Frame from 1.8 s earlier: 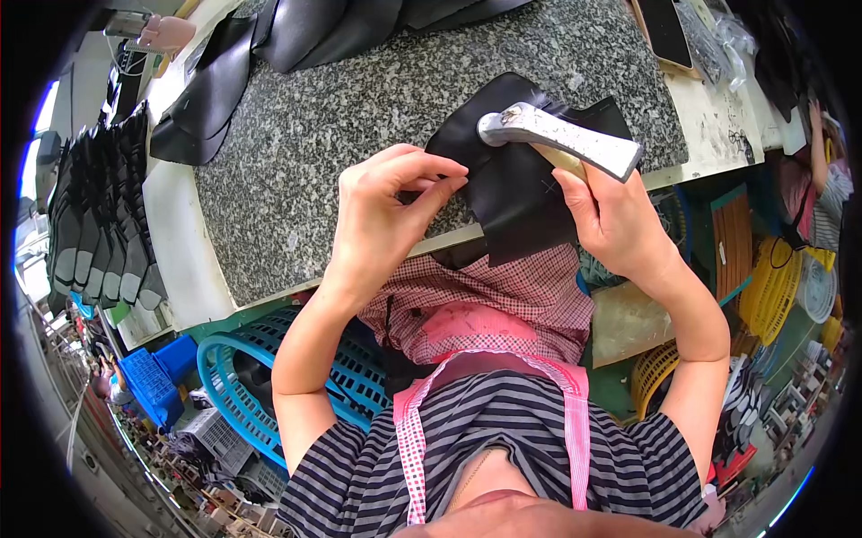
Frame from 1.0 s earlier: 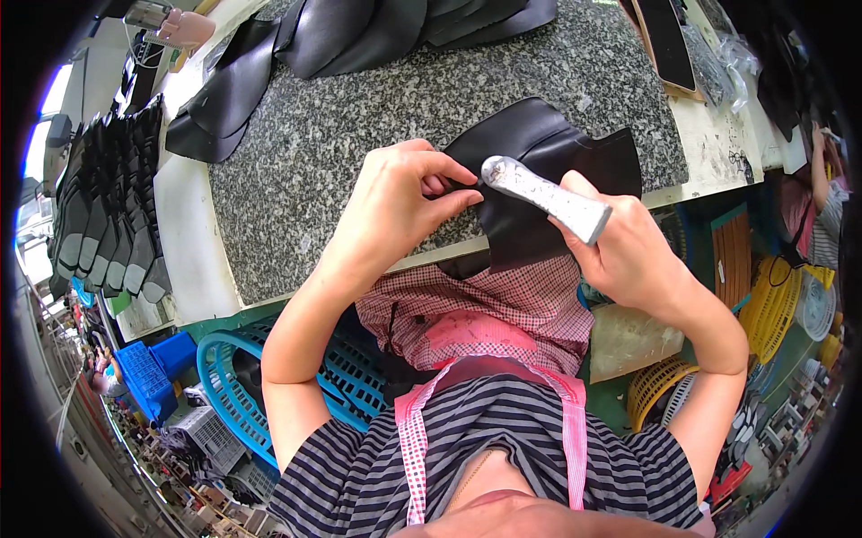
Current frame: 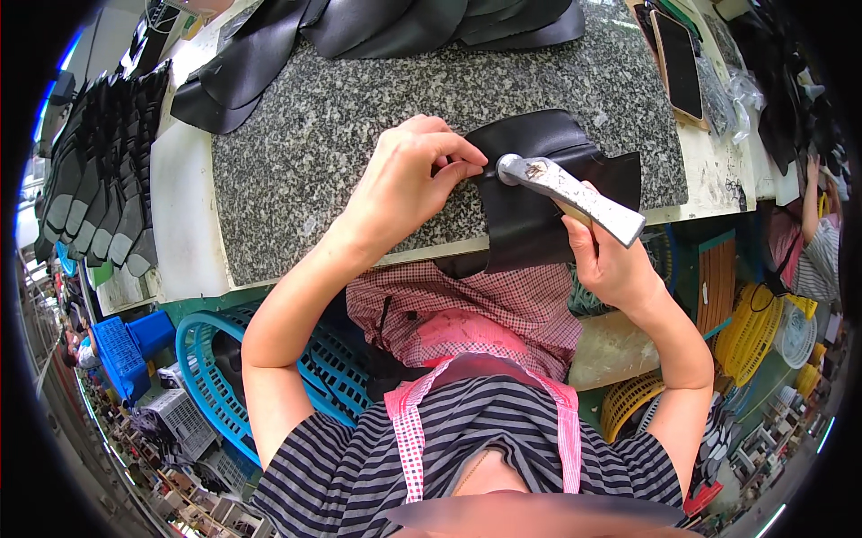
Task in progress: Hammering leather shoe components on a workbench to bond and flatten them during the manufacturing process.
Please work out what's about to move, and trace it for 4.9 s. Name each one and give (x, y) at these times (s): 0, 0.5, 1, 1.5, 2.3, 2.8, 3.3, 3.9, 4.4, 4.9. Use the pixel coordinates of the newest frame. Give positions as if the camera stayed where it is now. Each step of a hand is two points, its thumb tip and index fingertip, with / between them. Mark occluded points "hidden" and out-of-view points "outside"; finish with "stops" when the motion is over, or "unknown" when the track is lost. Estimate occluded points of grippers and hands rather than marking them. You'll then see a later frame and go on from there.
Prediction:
metal hammer with wooden handle: (571, 199) (583, 192) (550, 200) (660, 175) (564, 150) (528, 143) (500, 121) (392, 24) (296, 7) outside
black leather shoe piece: (545, 188) (552, 191) (554, 187) (555, 195) (470, 215) (269, 383) hidden hidden hidden hidden
black leather shoe piece: (245, 65) (245, 65) (245, 65) (245, 65) (245, 65) (245, 65) (250, 58) (254, 72) (192, 141) (116, 170)
black leather shoe piece: hidden hidden hidden hidden hidden hidden hidden (280, 77) (280, 123) (269, 53)
left hand: (469, 170)/(477, 157) (490, 197)/(484, 150) (489, 201)/(475, 144) (511, 193)/(496, 88) (434, 188)/(459, 197) (238, 413)/(221, 422) (285, 37)/(254, 15) (208, 23)/(224, 11) (147, 107)/(148, 91) (75, 204)/(73, 200)
right hand: (565, 221)/(560, 206) (576, 223)/(576, 203) (553, 225)/(561, 197) (599, 199)/(623, 178) (513, 185)/(534, 178) (493, 173)/(502, 180) (479, 142)/(489, 163) (329, 75)/(369, 40) (273, 33)/(286, 54) (297, 13)/(336, 16)

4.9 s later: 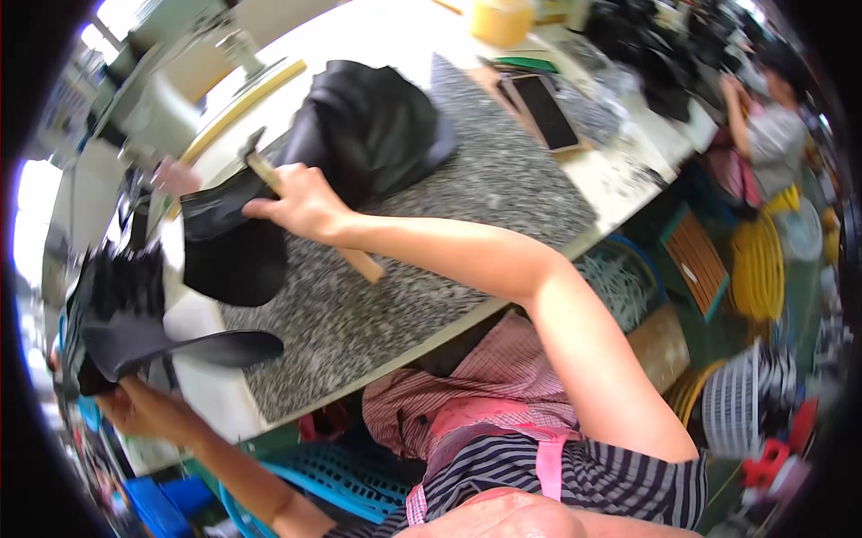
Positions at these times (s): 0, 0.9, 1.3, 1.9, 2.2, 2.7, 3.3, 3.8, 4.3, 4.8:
metal hammer with wooden handle: (276, 184) (517, 288) (508, 280) (497, 283) (502, 239) (477, 275) (475, 296) (472, 309) (467, 297) (461, 331)
black leather shoe piece: (141, 343) (434, 329) (430, 326) (430, 326) (430, 319) (430, 325) (422, 328) stops
black leather shoe piece: (236, 245) (241, 270) stops
left hand: (114, 364)/(109, 361) (437, 302)/(430, 285) (433, 298)/(424, 281) (431, 305)/(421, 283) (423, 315)/(409, 293) (424, 314)/(411, 296) (411, 332)/(400, 318) (396, 341)/(395, 330) (400, 337)/(396, 329) (394, 327)/(396, 320)
right hand: (245, 212)/(273, 205) (516, 302)/(510, 289) (514, 297)/(512, 284) (509, 296)/(499, 288) (493, 274)/(489, 267) (491, 294)/(480, 285) (487, 308)/(470, 299) (472, 326)/(465, 303) (474, 316)/(470, 302) (476, 328)/(460, 317)

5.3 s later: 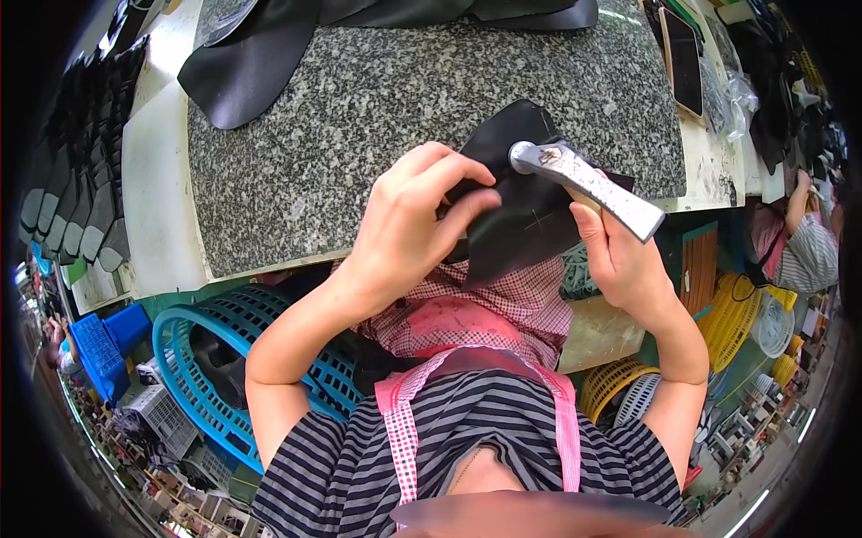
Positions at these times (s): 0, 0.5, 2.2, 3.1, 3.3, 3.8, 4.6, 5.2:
metal hammer with wooden handle: (585, 187) (581, 186) (567, 182) (532, 156) (577, 179) (560, 193) (556, 168) (515, 197)
black leather shoe piece: (523, 195) (519, 186) (542, 127) (535, 122) (533, 126) (537, 130) stops
left hand: (481, 190)/(481, 172) (467, 178)/(470, 159) (454, 170)/(442, 147) (460, 174)/(443, 151) (459, 169)/(442, 146) (446, 165)/(443, 147) (451, 183)/(439, 157) (445, 195)/(425, 153)
right hand: (575, 204)/(570, 184) (571, 203)/(568, 180) (556, 200)/(564, 192) (542, 186)/(542, 180) (562, 204)/(564, 185) (553, 213)/(562, 204) (554, 198)/(555, 171) (533, 218)/(533, 192)

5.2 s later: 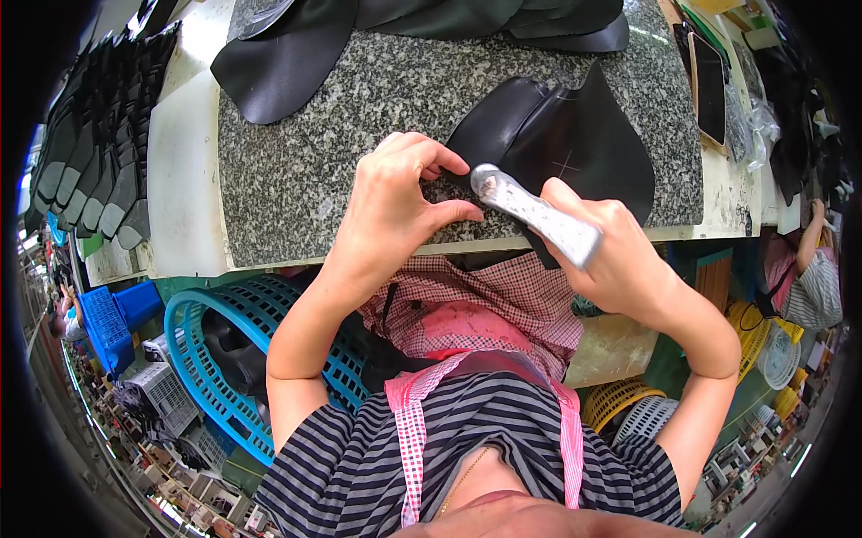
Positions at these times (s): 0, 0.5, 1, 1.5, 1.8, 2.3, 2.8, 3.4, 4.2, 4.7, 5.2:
metal hammer with wooden handle: (536, 214) (558, 210) (673, 150) (626, 146) (614, 173) (607, 224) (600, 229) (633, 182) (618, 192) (551, 205) (554, 224)
black leather shoe piece: (558, 155) (569, 151) (206, 270) (208, 374) hidden hidden hidden hidden hidden hidden hidden
black leather shoe piece: (283, 56) (283, 56) (283, 56) (283, 56) (292, 58) (477, 229) (504, 219) (507, 216) (499, 212) (482, 209) (479, 212)
left hand: (469, 207)/(453, 164) (458, 209)/(464, 167) (190, 323)/(188, 333) (193, 219)/(187, 217) (287, 13)/(271, 0) (472, 193)/(464, 172) (496, 197)/(496, 176) (491, 195)/(486, 169) (470, 208)/(467, 175) (447, 221)/(442, 195) (450, 220)/(446, 199)
right hand: (552, 236)/(554, 211) (568, 236)/(573, 210) (675, 168)/(646, 169) (627, 160)/(611, 182) (613, 190)/(600, 212) (599, 250)/(592, 233) (590, 250)/(585, 231) (620, 204)/(603, 178) (596, 215)/(587, 197) (557, 229)/(568, 211) (543, 240)/(546, 220)

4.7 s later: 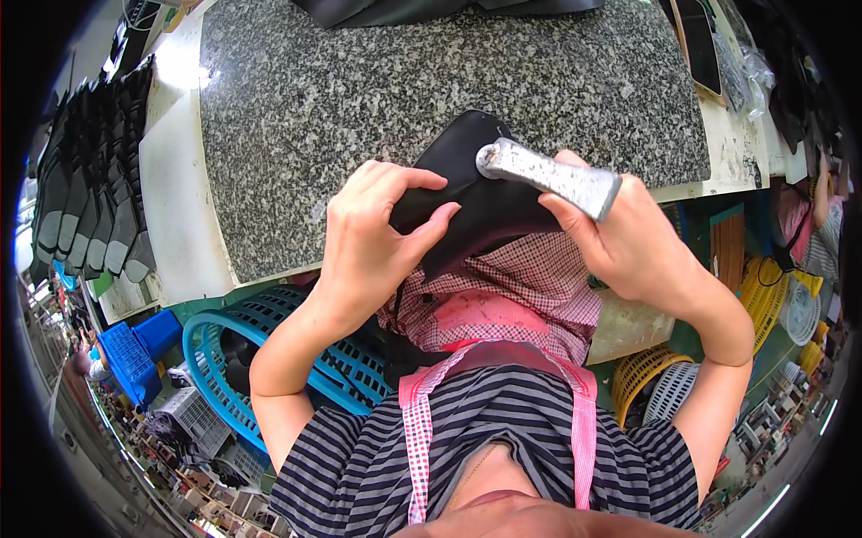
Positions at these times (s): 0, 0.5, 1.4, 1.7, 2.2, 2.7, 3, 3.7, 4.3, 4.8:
metal hammer with wooden handle: (548, 178) (553, 197) (548, 179) (525, 191) (620, 125) (571, 141) (572, 145) (582, 126) (548, 135) (549, 142)
black leather shoe piece: (478, 191) (475, 194) (471, 193) (470, 193) (532, 162) (535, 143) (531, 146) (526, 152) stops
left hand: (443, 208)/(433, 182) (445, 207)/(438, 185) (431, 210)/(429, 185) (435, 212)/(430, 186) (474, 163)/(470, 147) (469, 170)/(461, 149) (459, 164)/(447, 147) (460, 170)/(444, 151) (446, 174)/(442, 159) (442, 177)/(431, 153)
right hand: (558, 202)/(568, 181) (544, 216)/(545, 193) (549, 208)/(546, 192) (541, 220)/(547, 200) (600, 153)/(587, 114) (562, 161)/(560, 149) (560, 168)/(561, 158) (558, 156)/(555, 151) (538, 162)/(525, 144) (547, 167)/(548, 159)

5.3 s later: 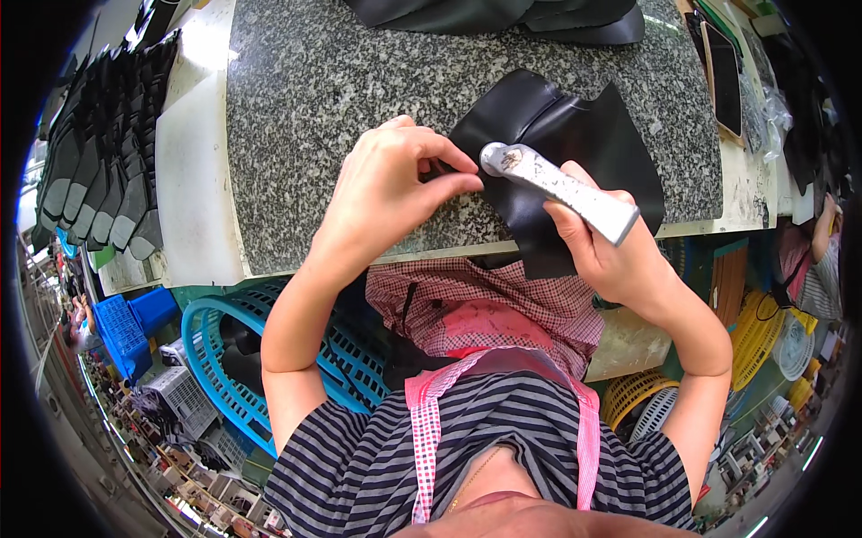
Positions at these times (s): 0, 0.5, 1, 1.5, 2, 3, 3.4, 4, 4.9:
metal hammer with wooden handle: (559, 190) (560, 189) (560, 191) (601, 130) (695, 101) outside outside outside (620, 234)
black leather shoe piece: (559, 164) (563, 161) (552, 164) (531, 167) (225, 327) hidden hidden hidden hidden
black leather shoe piece: hidden hidden hidden hidden hidden (199, 48) (292, 94) (352, 269) (537, 222)
stack of black leather pieces: (496, 16) (496, 16) (496, 16) (496, 16) (496, 16) outside outside outside (525, 13)
left hand: (466, 185)/(461, 166) (470, 190)/(461, 155) (474, 202)/(459, 136) (478, 166)/(435, 88) (221, 375)/(214, 372) (154, 61)/(146, 52) (189, 101)/(196, 84) (288, 235)/(290, 220) (524, 181)/(528, 161)
right hand: (548, 209)/(541, 176) (550, 204)/(548, 182) (543, 216)/(557, 201) (592, 170)/(575, 153) (694, 114)/(670, 122) outside (385, 38)/(404, 11) outside (612, 249)/(612, 245)

